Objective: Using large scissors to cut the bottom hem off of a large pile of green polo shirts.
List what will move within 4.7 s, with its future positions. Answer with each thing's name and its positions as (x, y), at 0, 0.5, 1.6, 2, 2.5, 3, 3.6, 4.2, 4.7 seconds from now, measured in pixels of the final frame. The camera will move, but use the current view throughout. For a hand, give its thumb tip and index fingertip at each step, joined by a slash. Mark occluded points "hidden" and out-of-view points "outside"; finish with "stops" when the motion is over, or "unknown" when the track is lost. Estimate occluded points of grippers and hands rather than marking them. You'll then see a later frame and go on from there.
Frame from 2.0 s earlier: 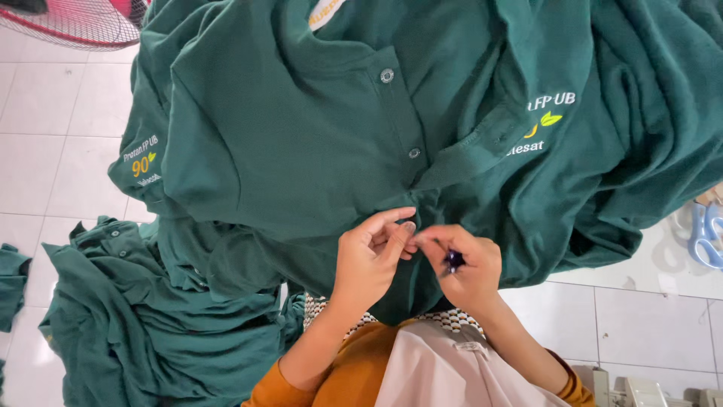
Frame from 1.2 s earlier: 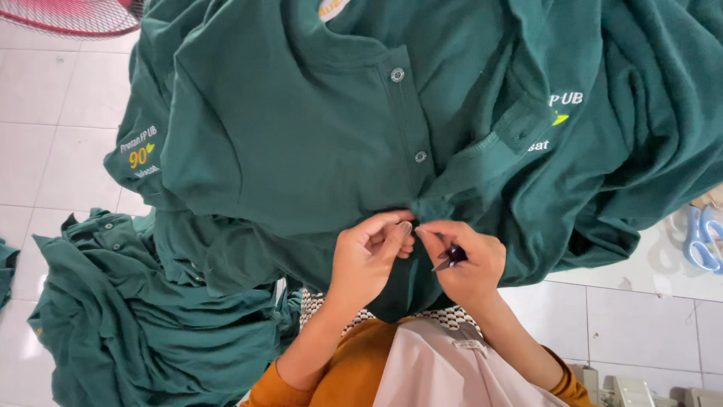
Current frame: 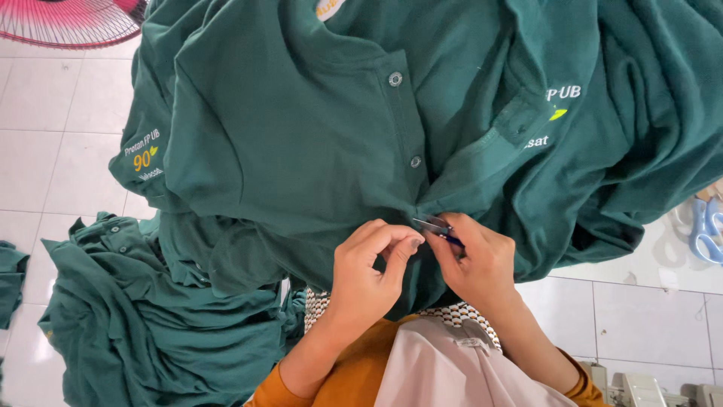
small dark thread snips: (438, 228) (440, 230) (546, 209) (481, 285) (490, 172) (466, 200) (443, 168) (438, 165) (429, 162)
left hand: (413, 235)/(420, 244) (417, 235)/(425, 247) (354, 325)/(344, 319) (378, 318)/(384, 311) (396, 132)/(402, 131) (396, 111)/(388, 135) (417, 138)/(407, 144) (416, 132)/(412, 140) (413, 125)/(406, 143)
right hand: (430, 230)/(436, 223) (431, 229)/(434, 236) (514, 191)/(516, 193) (463, 293)/(486, 291) (478, 156)/(464, 139) (444, 184)/(449, 166) (426, 169)/(437, 162) (425, 165)/(434, 158) (427, 160)/(432, 157)

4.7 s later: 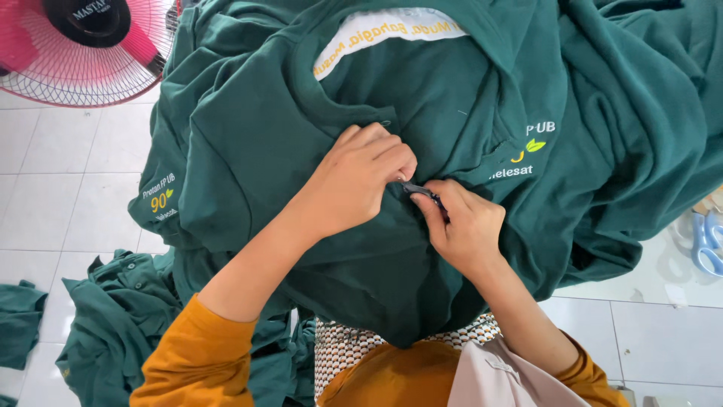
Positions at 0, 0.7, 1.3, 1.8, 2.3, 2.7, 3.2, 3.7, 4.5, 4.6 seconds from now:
small dark thread snips: (423, 193) (423, 146) (404, 143) (393, 135) (419, 143) (486, 125) (592, 243) (540, 321) (494, 229) (500, 231)
left hand: (403, 164)/(399, 179) (368, 123)/(366, 114) (357, 122)/(363, 126) (362, 131)/(369, 135) (353, 131)/(363, 137) (290, 203)/(299, 208) (437, 329)/(440, 334) (460, 363)/(485, 340) (405, 170)/(407, 183) (401, 165)/(401, 186)
right hand: (420, 192)/(425, 189) (407, 141)/(416, 127) (393, 145)/(404, 129) (394, 138)/(405, 125) (399, 140)/(410, 130) (491, 127)/(470, 110) (560, 244)/(562, 248) (506, 321)/(535, 334) (457, 218)/(452, 221) (462, 217)/(457, 218)

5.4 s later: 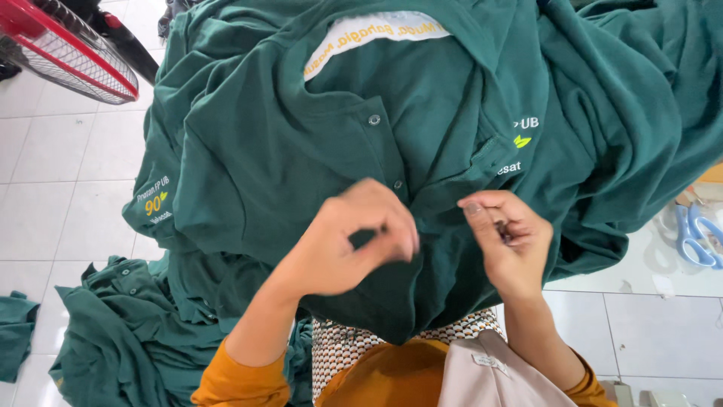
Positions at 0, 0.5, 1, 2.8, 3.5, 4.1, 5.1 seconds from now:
small dark thread snips: (503, 230) (522, 230) (500, 244) hidden (455, 55) (414, 85) (415, 140)
green polo shirt: (399, 184) (397, 185) (397, 185) (465, 117) (369, 168) (358, 162) (390, 168)
left hand: (417, 237)/(410, 259) (451, 300)/(465, 304) (422, 216)/(425, 212) (247, 125)/(243, 123) (245, 246)/(248, 227) (247, 217)/(240, 200) (365, 200)/(322, 133)
right hand: (469, 203)/(464, 202) (485, 201)/(490, 200) (474, 226)/(476, 218) (714, 92)/outside (395, 77)/(413, 74) (387, 86)/(382, 88) (396, 132)/(378, 128)

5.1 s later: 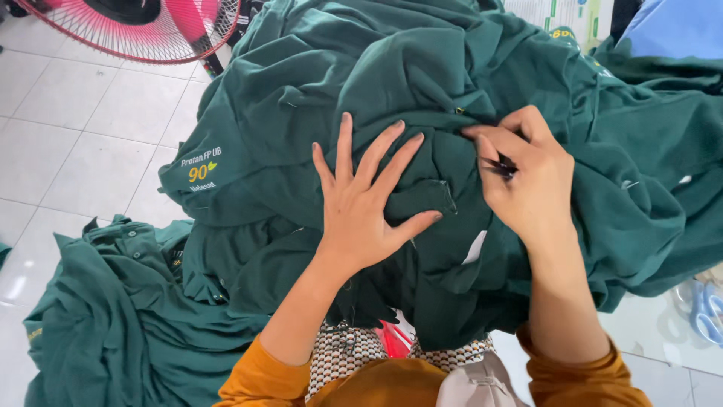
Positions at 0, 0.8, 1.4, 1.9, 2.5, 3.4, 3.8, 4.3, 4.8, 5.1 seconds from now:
small dark thread snips: (502, 166) (485, 235) (486, 225) (487, 225) (489, 227) (441, 210) (436, 205) (448, 207) (426, 214) (419, 217)
left hand: (442, 212)/(419, 140) (436, 187)/(434, 186) (404, 172)/(410, 180) (437, 183)/(437, 175) (425, 185)/(427, 183) (416, 183)/(421, 186) (416, 182)/(422, 188) (407, 189)/(409, 194) (407, 195)/(402, 204) (401, 189)/(401, 201)
right hand: (483, 154)/(467, 147) (446, 211)/(451, 199) (441, 207)/(449, 201) (444, 210)/(451, 202) (449, 215)/(454, 207) (428, 209)/(436, 209) (430, 209)/(437, 204) (440, 207)/(442, 214) (421, 221)/(429, 223) (420, 224)/(428, 223)

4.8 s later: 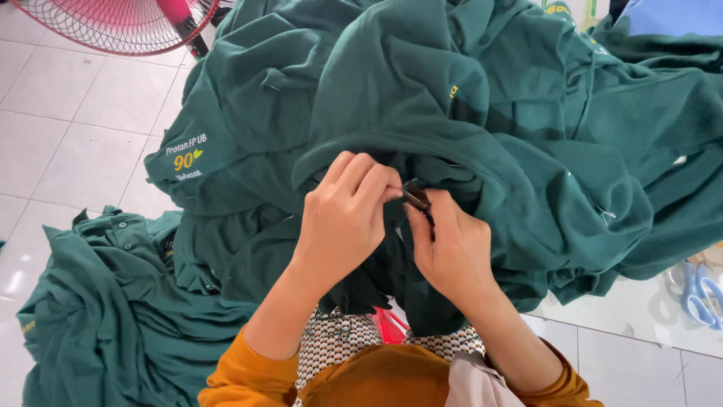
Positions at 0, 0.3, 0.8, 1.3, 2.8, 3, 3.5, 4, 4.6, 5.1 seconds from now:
small dark thread snips: (417, 199) (410, 203) (424, 199) (426, 194) (459, 227) (467, 223) (455, 222) (450, 218) (441, 216) (434, 218)
left hand: (395, 179)/(391, 189) (390, 173)/(390, 185) (384, 176)/(393, 195) (372, 203)/(377, 219) (431, 207)/(432, 209) (434, 206)/(433, 209) (442, 208)/(439, 211) (443, 208)/(440, 209) (422, 196)/(428, 206) (413, 192)/(418, 210)
right hand: (411, 206)/(420, 208) (410, 209)/(419, 208) (421, 200)/(422, 201) (427, 203)/(426, 205) (448, 227)/(454, 228) (456, 226)/(461, 226) (448, 227)/(456, 223) (447, 224)/(455, 215) (439, 222)/(446, 219) (431, 224)/(441, 222)

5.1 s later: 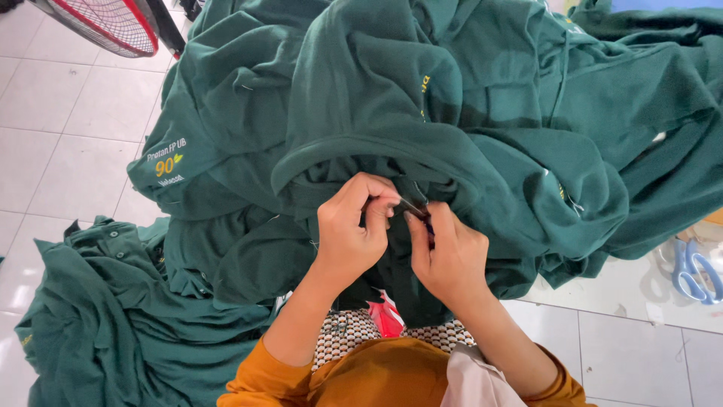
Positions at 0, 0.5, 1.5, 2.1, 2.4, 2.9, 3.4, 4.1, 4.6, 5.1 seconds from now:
small dark thread snips: (416, 211) (418, 205) (577, 169) (600, 202) (605, 219) (616, 251) (546, 287) (516, 241) (520, 228) (514, 206)
green polo shirt: (442, 155) (442, 157) (448, 160) (452, 165) (452, 163) (450, 167) (458, 166) (457, 160) (458, 162) (454, 166)
left hand: (389, 186)/(395, 204) (380, 196)/(384, 219) (349, 162)/(357, 171) (421, 132)/(420, 132) (395, 120)/(408, 131) (450, 267)/(459, 276) (514, 230)/(531, 220) (503, 225)/(510, 223) (519, 239)/(523, 236) (430, 150)/(426, 131)
right hand: (413, 218)/(423, 215) (418, 212)/(423, 216) (537, 146)/(533, 161) (572, 182)/(557, 199) (578, 197)/(564, 209) (585, 225)/(570, 231) (518, 255)/(519, 261) (507, 241)/(517, 231) (515, 225)/(515, 217) (487, 185)/(492, 175)

